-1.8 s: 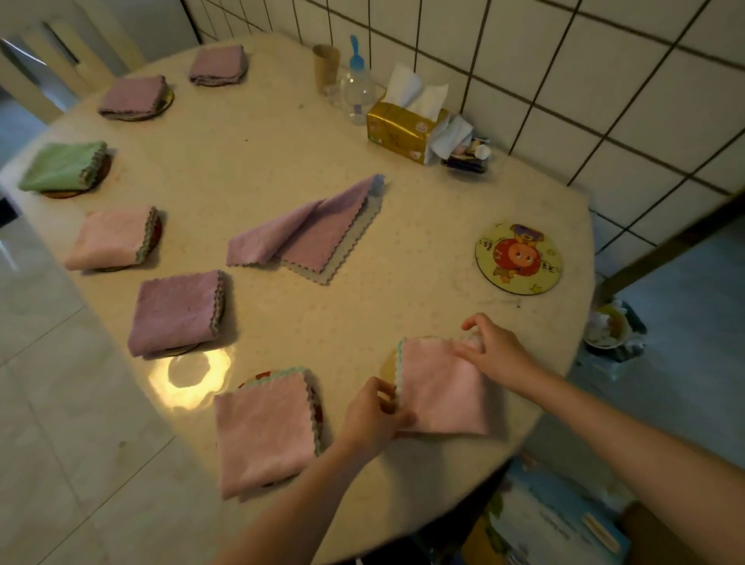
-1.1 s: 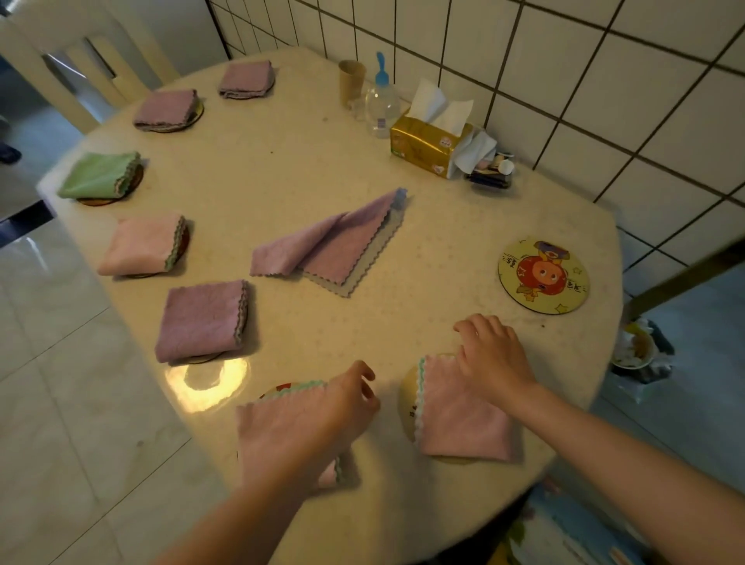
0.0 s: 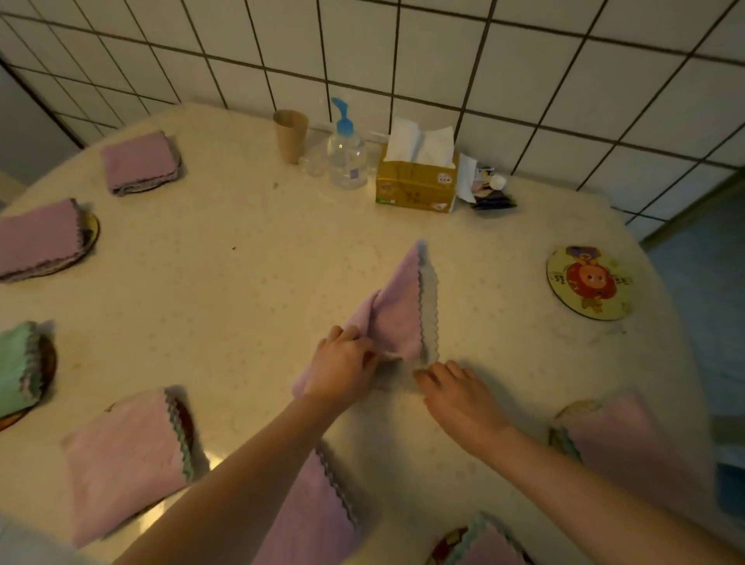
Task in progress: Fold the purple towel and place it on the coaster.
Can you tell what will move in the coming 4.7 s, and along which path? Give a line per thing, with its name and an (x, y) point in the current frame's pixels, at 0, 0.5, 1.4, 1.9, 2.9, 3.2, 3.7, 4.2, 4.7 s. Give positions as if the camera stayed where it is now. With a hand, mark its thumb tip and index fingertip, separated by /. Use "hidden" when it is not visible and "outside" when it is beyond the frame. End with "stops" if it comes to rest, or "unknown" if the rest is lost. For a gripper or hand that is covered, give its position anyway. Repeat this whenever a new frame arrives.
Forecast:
purple towel with grey backing: (384, 324) (348, 309) (347, 329) (350, 351) (358, 329) (351, 330) (352, 333) (348, 367) (341, 440)
left hand: (380, 354)/(373, 360) (268, 251)/(270, 252) (271, 406)/(282, 403) (268, 350)/(276, 352) (301, 317)/(301, 290) (321, 403)/(341, 371) (278, 400)/(292, 385) (373, 437)/(373, 408) (318, 489)/(337, 446)
right hand: (439, 412)/(428, 390) (432, 393)/(419, 378) (449, 428)/(427, 408) (442, 341)/(443, 337) (433, 299)/(432, 292) (442, 397)/(402, 372) (452, 402)/(408, 375) (403, 437)/(380, 422) (453, 451)/(388, 431)

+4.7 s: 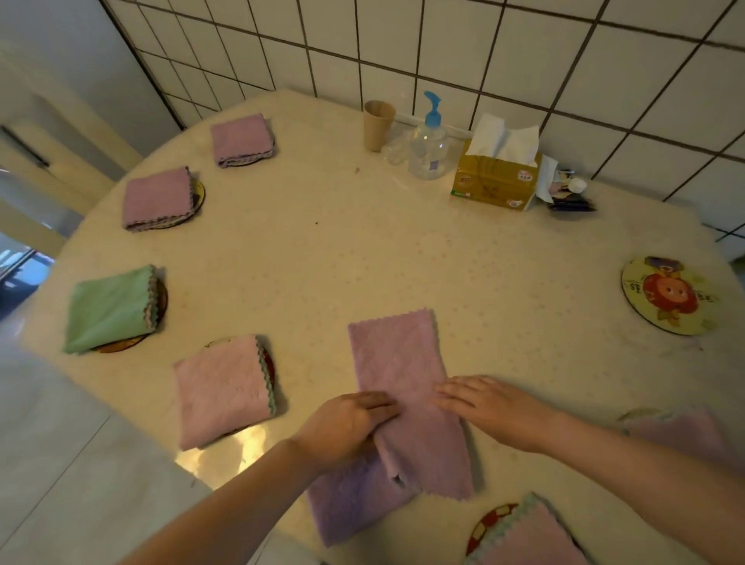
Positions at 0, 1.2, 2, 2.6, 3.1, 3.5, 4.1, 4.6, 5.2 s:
pink towel with green trim: (687, 443) (687, 443) (687, 443) (687, 443) (687, 443) (687, 443) (699, 474) (704, 471) (696, 467)
purple towel with grey backing: (410, 402) (391, 354) (400, 350) (635, 352) (718, 296) (679, 293) (678, 294) (670, 292) (677, 292)
left hand: (385, 441)/(402, 409) (365, 374)/(351, 380) (369, 331)/(362, 332) (601, 376)/(583, 366) (701, 328)/(687, 332) (669, 327)/(673, 328) (638, 448)/(635, 450) (694, 460)/(667, 451) (701, 439)/(662, 422)
right hand: (508, 435)/(446, 406) (429, 356)/(440, 366) (421, 363)/(431, 361) (675, 330)/(672, 324) (736, 254)/(727, 247) (683, 259)/(682, 253) (706, 268)/(711, 286) (690, 279)/(694, 278) (702, 305)/(684, 294)

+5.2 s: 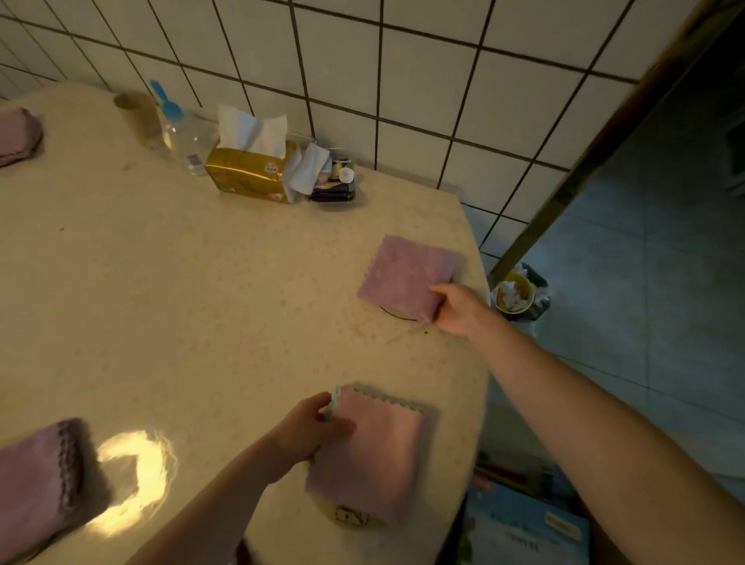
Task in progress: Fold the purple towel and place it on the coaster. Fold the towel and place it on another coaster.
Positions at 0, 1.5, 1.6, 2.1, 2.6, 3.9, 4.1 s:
pink towel with green trim: (367, 454) (392, 429) stops
pink towel with green trim: outside outside outside outside outside outside (261, 556)
purple towel with grey backing: (35, 489) (35, 489) (24, 500) (51, 485) (22, 488) outside outside
left hand: (359, 427)/(353, 411) (59, 489)/(51, 477) (4, 488)/(11, 475) outside outside outside outside
right hand: (424, 289)/(418, 279) (252, 507)/(247, 497) (222, 532)/(231, 523) (188, 561)/(237, 545) outside outside/(155, 514) outside/(1, 470)

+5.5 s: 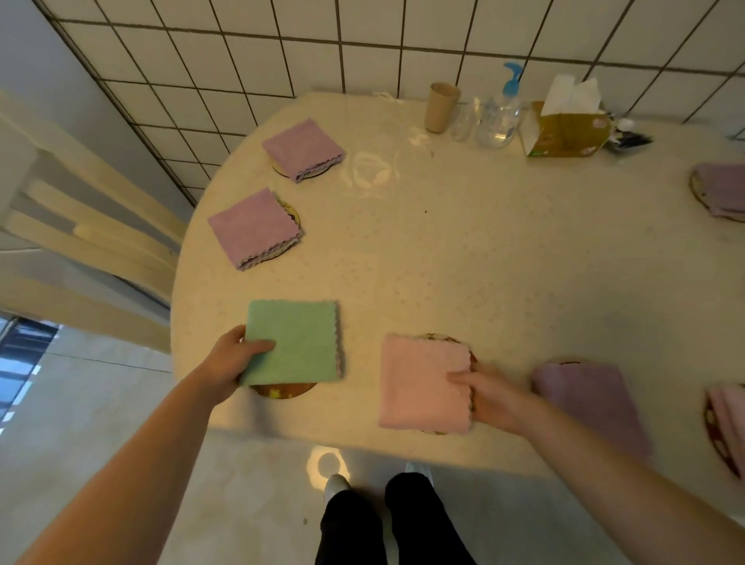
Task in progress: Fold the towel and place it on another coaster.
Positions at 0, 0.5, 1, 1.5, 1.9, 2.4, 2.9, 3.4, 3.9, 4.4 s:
light pink towel: (426, 383) (444, 380) (453, 382) (463, 401) (463, 401) hidden hidden hidden hidden hidden
green towel: (292, 341) (287, 348) (289, 350) (298, 363) (298, 363) (298, 363) (298, 363) hidden hidden hidden
purple towel with grey backing: (303, 149) (303, 149) (303, 149) (303, 149) (303, 149) (300, 150) (303, 154) (298, 134) (304, 154) (304, 158)
left hand: (272, 346)/(269, 333) (261, 353)/(259, 338) (254, 342)/(240, 333) (236, 265)/(220, 262) (238, 233)/(234, 246) (239, 214)/(237, 214) (253, 214)/(259, 213) (250, 208)/(251, 205) (242, 212)/(244, 210) (244, 219)/(233, 196)
right hand: (444, 377)/(437, 365) (459, 380)/(460, 364) (452, 384)/(470, 358) (411, 280)/(418, 266) (352, 168)/(359, 164) (315, 135)/(325, 142) (315, 133)/(326, 142) (310, 140)/(306, 135) (316, 158)/(311, 150) (318, 160)/(327, 138)

